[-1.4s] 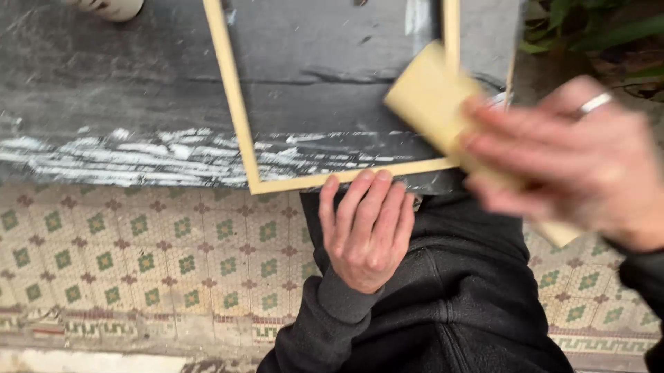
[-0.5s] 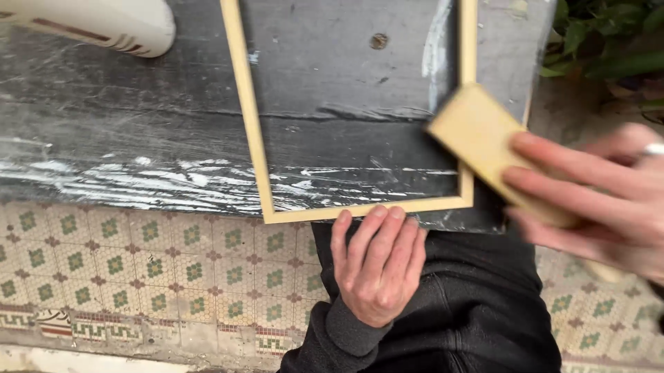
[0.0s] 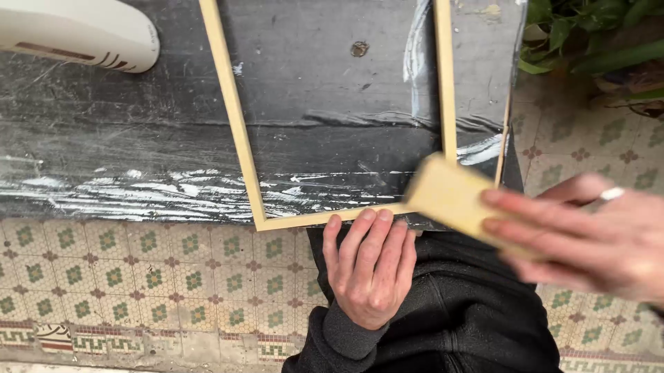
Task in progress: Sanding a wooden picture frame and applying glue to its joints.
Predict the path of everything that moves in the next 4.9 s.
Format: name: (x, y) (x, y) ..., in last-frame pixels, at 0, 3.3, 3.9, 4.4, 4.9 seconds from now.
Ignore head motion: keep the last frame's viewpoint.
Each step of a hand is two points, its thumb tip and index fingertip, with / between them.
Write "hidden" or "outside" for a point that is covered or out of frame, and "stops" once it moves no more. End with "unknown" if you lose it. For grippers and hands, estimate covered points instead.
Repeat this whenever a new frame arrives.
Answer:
light wooden picture frame: (337, 98) (386, 115) (384, 80) (384, 80) (481, 85)
wooden sanding block: (498, 220) hidden hidden (586, 203) (536, 189)
left hand: (406, 231)/(399, 223) (418, 231)/(360, 193) (472, 259)/(474, 248) (445, 135)/(406, 57) (537, 141)/(528, 52)

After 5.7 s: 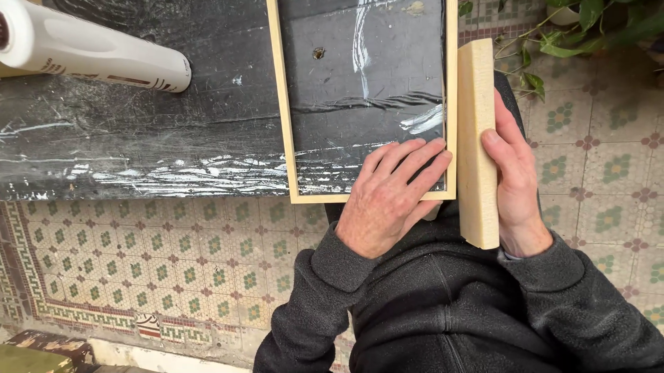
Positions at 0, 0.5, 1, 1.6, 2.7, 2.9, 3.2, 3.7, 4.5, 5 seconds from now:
light wooden picture frame: (365, 78) (370, 93) (367, 94) (375, 73) (367, 76) (364, 70) (363, 67) (357, 68) (351, 114) (346, 90)
wooden sanding block: (477, 143) (469, 175) (465, 127) (464, 145) (430, 76) (457, 185) (439, 77) (441, 98) (447, 92) (448, 69)
left hand: (435, 203)/(446, 150) (437, 200)/(443, 141) (432, 199)/(443, 137) (429, 194)/(439, 137) (426, 192)/(431, 137) (432, 193)/(432, 136) (422, 189)/(427, 133) (422, 192)/(426, 137) (423, 203)/(426, 142) (418, 205)/(423, 143)
right hand: (488, 136)/(487, 91) (468, 181)/(484, 129) (468, 130)/(487, 77) (475, 141)/(477, 84) (438, 55)/(433, 47) (454, 170)/(470, 115) (440, 76)/(451, 38) (441, 113)/(452, 67) (451, 115)/(469, 67) (450, 39)/(465, 5)

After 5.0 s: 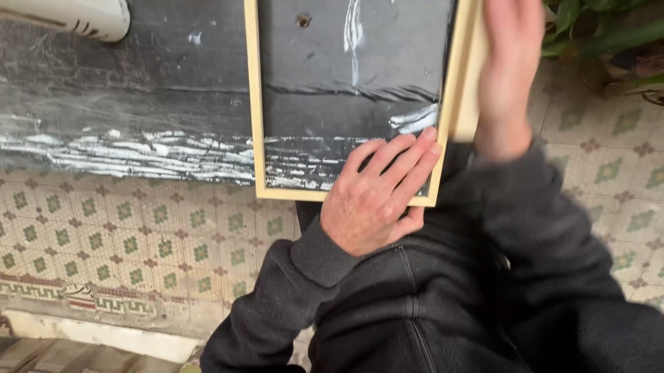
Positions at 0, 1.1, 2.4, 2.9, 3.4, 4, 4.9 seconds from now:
light wooden picture frame: (351, 73) (357, 62) (342, 60) (341, 49) (345, 30) (353, 49) (352, 45)
wooden sanding block: (472, 57) (476, 92) outside outside outside outside (461, 15)
left hand: (416, 211)/(433, 145) (423, 201)/(438, 147) (433, 215)/(420, 162) (435, 213)/(420, 156) (430, 199)/(421, 143) (426, 212)/(425, 157) (424, 220)/(432, 161)
right hand: (487, 22)/outside (485, 74)/(506, 19) outside outside (493, 75)/(507, 1) (471, 3)/outside (466, 28)/outside

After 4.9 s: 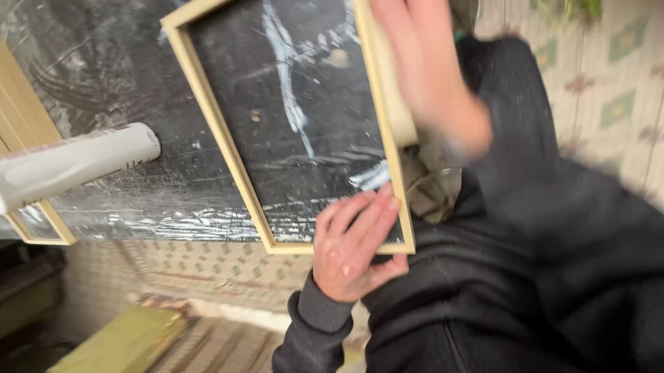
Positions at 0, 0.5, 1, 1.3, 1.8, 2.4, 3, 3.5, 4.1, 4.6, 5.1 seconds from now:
light wooden picture frame: (293, 114) (315, 118) (325, 117) (323, 110) (325, 115) (322, 120) (320, 111) (322, 112) (322, 108) (321, 105) (323, 132)
wooden sanding block: (384, 57) (414, 84) (395, 111) (399, 83) (411, 103) (398, 103) (394, 238) (409, 211) (411, 161) (408, 211) (569, 41)
left hand: (402, 259)/(391, 206) (394, 252)/(388, 201) (397, 252)/(392, 201) (395, 245)/(390, 203) (395, 247)/(391, 205) (394, 249)/(389, 202) (404, 259)/(388, 214) (396, 259)/(388, 213) (392, 258)/(389, 214) (394, 255)/(388, 213) (393, 237)/(389, 194)
right hand: (393, 68)/(403, 5) (408, 79)/(432, 15) (389, 135)/(410, 58) (393, 105)/(394, 41) (409, 110)/(428, 35) (409, 137)/(419, 70) (405, 244)/(383, 213) (407, 212)/(410, 153) (409, 174)/(423, 105) (415, 249)/(400, 220) (571, 19)/outside

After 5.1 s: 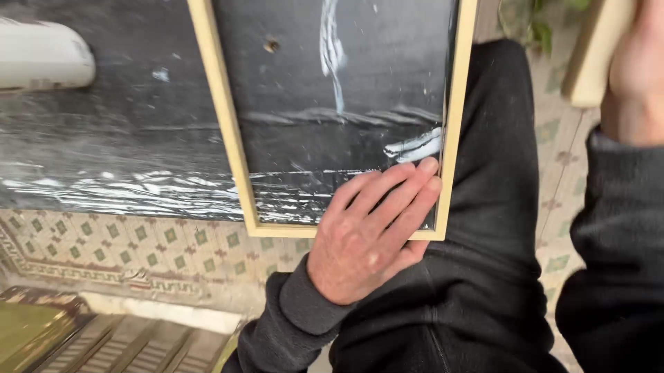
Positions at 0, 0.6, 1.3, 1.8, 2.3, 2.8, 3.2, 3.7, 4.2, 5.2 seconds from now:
light wooden picture frame: (337, 93) (313, 91) (339, 90) (365, 123) (303, 167) (291, 148) (291, 146) (284, 134) (280, 137) (278, 129)
wooden sanding block: (600, 44) (584, 142) (597, 164) (620, 190) (493, 253) (473, 238) (465, 228) (476, 214) (450, 252) (455, 206)
left hand: (418, 228)/(433, 175) (430, 266)/(456, 234) outside outside (150, 182)/(135, 168) (149, 173)/(136, 160) (216, 193)/(144, 147) (417, 257)/(426, 234) (418, 249)/(430, 203) (411, 256)/(426, 209)
right hand: (612, 20)/outside (588, 138)/(608, 98) (594, 167)/(623, 128) (646, 204)/(657, 141) (505, 271)/(514, 206) (478, 256)/(490, 201) (463, 248)/(486, 184) (478, 237)/(503, 170) (451, 272)/(477, 209) (456, 211)/(490, 137)

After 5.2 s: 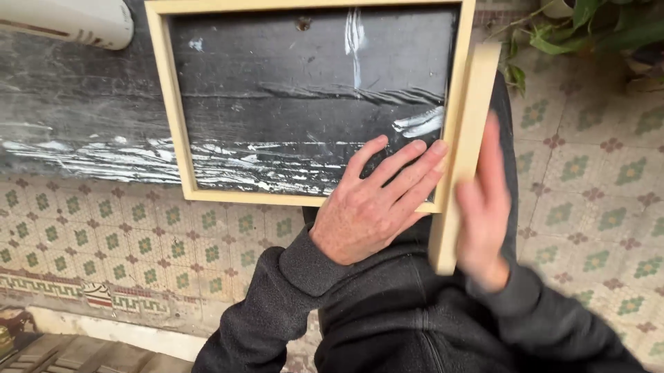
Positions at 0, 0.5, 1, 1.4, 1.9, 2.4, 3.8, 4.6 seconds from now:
light wooden picture frame: (311, 104) (319, 112) (311, 110) (318, 107) (324, 96) (327, 105) (324, 106) (321, 110)
wooden sanding block: (464, 159) (479, 93) (483, 48) (472, 138) (462, 64) outside outside (476, 156)
left hand: (423, 216)/(440, 161) (421, 210)/(435, 164) (419, 213)/(439, 161) (418, 211)/(444, 159) (415, 207)/(427, 160) (413, 208)/(422, 160) (412, 213)/(423, 164) (417, 216)/(433, 166)
right hand: (466, 158)/(491, 102) (487, 99)/(490, 46) (485, 48)/outside (471, 135)/(498, 69) (452, 97)/(484, 25) (462, 42)/outside (454, 16)/outside (468, 158)/(493, 84)

